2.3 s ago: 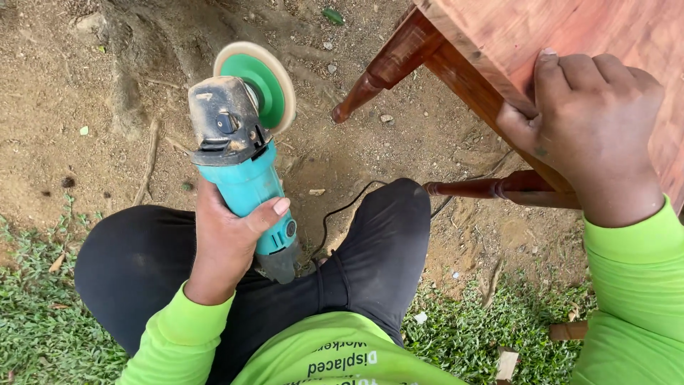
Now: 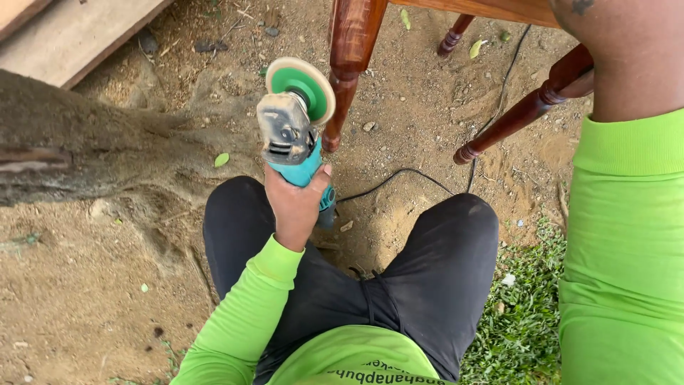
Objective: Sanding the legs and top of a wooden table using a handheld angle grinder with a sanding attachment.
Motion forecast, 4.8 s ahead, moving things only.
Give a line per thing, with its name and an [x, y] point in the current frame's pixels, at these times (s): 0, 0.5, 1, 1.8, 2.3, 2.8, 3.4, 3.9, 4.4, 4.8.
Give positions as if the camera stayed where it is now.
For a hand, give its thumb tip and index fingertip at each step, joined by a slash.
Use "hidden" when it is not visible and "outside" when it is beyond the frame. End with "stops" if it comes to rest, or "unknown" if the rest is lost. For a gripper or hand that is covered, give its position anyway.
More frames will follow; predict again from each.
teal angle grinder with green sanding disc: [296, 147] [395, 153] [428, 147] [391, 122] [400, 95] [393, 99] [397, 113] [405, 115] [406, 103] [409, 100]
left hand: [328, 167]/[298, 144] [410, 187]/[383, 158] [461, 176]/[426, 158] [421, 120]/[389, 117] [429, 87]/[399, 89] [425, 94]/[395, 95] [425, 112]/[394, 107] [432, 109]/[402, 110] [438, 101]/[405, 103] [443, 100]/[408, 100]

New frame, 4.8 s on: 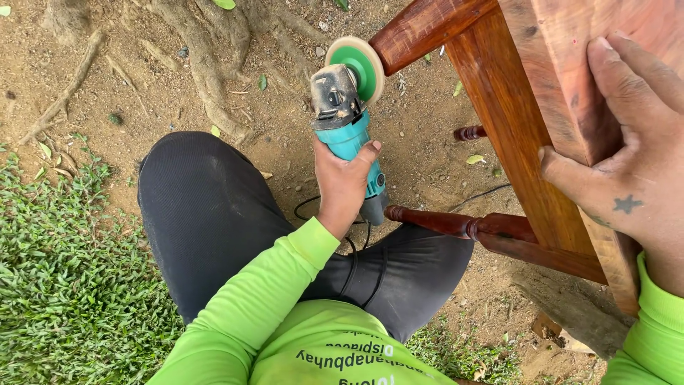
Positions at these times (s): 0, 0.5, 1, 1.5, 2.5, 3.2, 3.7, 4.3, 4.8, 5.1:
teal angle grinder with green sanding disc: [345, 126] [344, 129] [344, 127] [347, 124] [340, 126] [346, 120] [352, 113] [336, 126] [340, 124] [348, 115]
left hand: [376, 143]/[345, 126] [377, 143]/[345, 126] [376, 141]/[343, 124] [379, 139]/[345, 124] [372, 140]/[338, 124] [378, 138]/[346, 119] [386, 138]/[349, 111] [370, 141]/[338, 125] [373, 139]/[340, 122] [382, 138]/[348, 117]
right hand: [551, 151]/[604, 54] [552, 148]/[599, 53] [552, 144]/[601, 48] [542, 143]/[584, 44] [545, 142]/[589, 41] [540, 142]/[579, 47] [529, 147]/[562, 47] [542, 142]/[585, 43] [537, 144]/[575, 44] [532, 144]/[565, 46]

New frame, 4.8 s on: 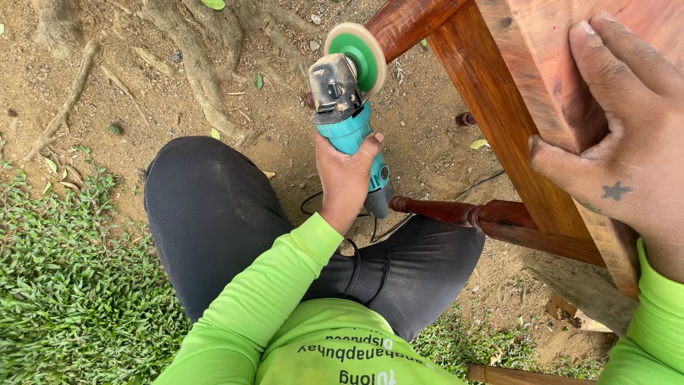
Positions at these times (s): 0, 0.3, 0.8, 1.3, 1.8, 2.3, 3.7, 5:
teal angle grinder with green sanding disc: [345, 119] [353, 109] [363, 107] [368, 104] [345, 108] [340, 119] [352, 117] [388, 93]
left hand: [379, 134]/[345, 117] [388, 132]/[353, 111] [400, 134]/[360, 105] [406, 134]/[369, 102] [385, 135]/[350, 107] [376, 140]/[338, 115] [385, 141]/[348, 115] [426, 123]/[381, 87]
right hand: [548, 138]/[589, 32] [543, 137]/[579, 35] [536, 143]/[569, 34] [534, 142]/[561, 38] [535, 140]/[562, 36] [542, 138]/[578, 37] [536, 144]/[571, 44] [557, 148]/[607, 44]

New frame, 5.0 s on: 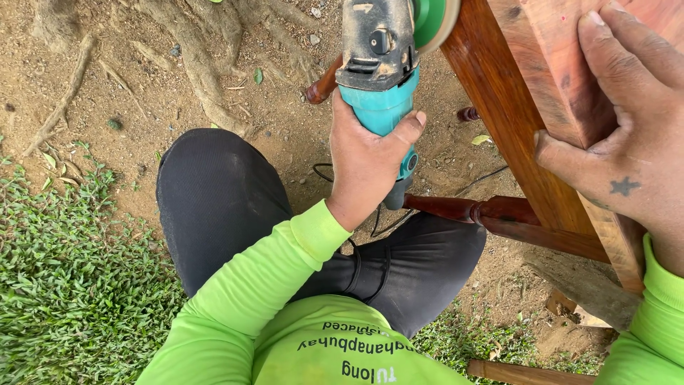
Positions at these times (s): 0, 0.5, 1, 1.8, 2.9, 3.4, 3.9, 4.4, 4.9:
teal angle grinder with green sanding disc: [381, 83] [362, 89] [329, 109] [326, 110] [335, 113] [354, 98] [341, 107] [329, 116] [326, 119]
left hand: [419, 114]/[374, 78] [404, 118]/[359, 83] [364, 132]/[325, 107] [359, 129]/[323, 112] [369, 133]/[334, 114] [392, 123]/[351, 97] [377, 128]/[338, 103] [364, 133]/[326, 114] [360, 135]/[325, 117]
right hand: [554, 137]/[601, 27] [540, 133]/[588, 23] [540, 137]/[598, 20] [545, 134]/[597, 12] unknown

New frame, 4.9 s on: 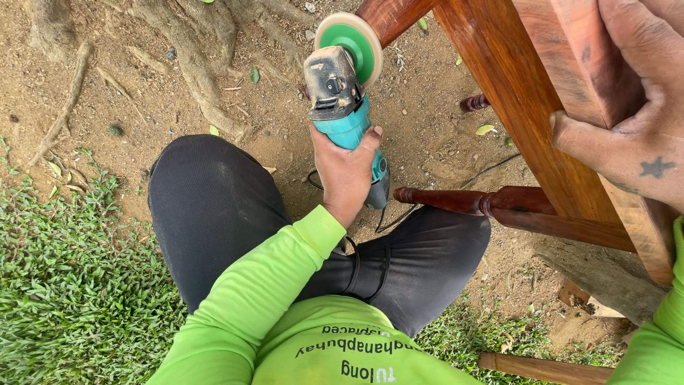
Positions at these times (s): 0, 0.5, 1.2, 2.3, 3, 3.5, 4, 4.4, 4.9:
teal angle grinder with green sanding disc: [342, 112] [363, 101] [348, 104] [365, 101] [358, 99] [367, 99] [367, 98] [375, 95] [370, 102]
left hand: [378, 129]/[341, 110] [400, 124]/[358, 103] [387, 124]/[345, 101] [400, 124]/[358, 97] [401, 118]/[357, 90] [406, 122]/[361, 95] [408, 121]/[362, 89] [416, 118]/[370, 90] [412, 123]/[367, 96]
right hand: [554, 116]/outside [560, 121]/outside [559, 117]/[588, 8] [548, 123]/[566, 19] [550, 117]/[572, 17] [556, 116]/[578, 8] [555, 113]/outside [552, 117]/outside [548, 118]/[565, 4]

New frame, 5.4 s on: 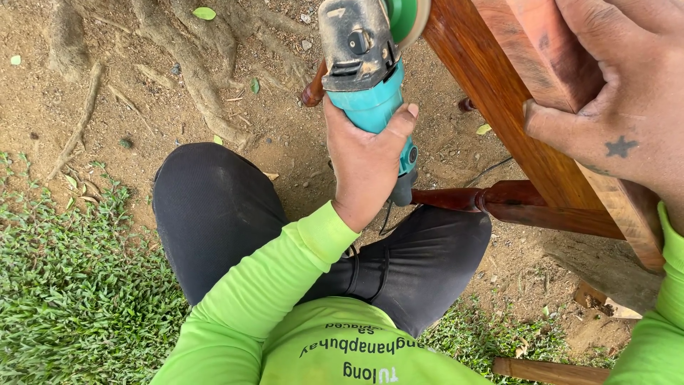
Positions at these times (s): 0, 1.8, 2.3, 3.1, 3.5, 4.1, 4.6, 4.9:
teal angle grinder with green sanding disc: [368, 86] [368, 72] [332, 68] [363, 80] [351, 80] [351, 86] [357, 88] [369, 85]
left hand: [411, 108]/[361, 78] [415, 92]/[365, 58] [377, 86]/[332, 53] [403, 107]/[351, 73] [392, 101]/[348, 80] [387, 112]/[347, 80] [384, 122]/[346, 86] [393, 127]/[350, 99]

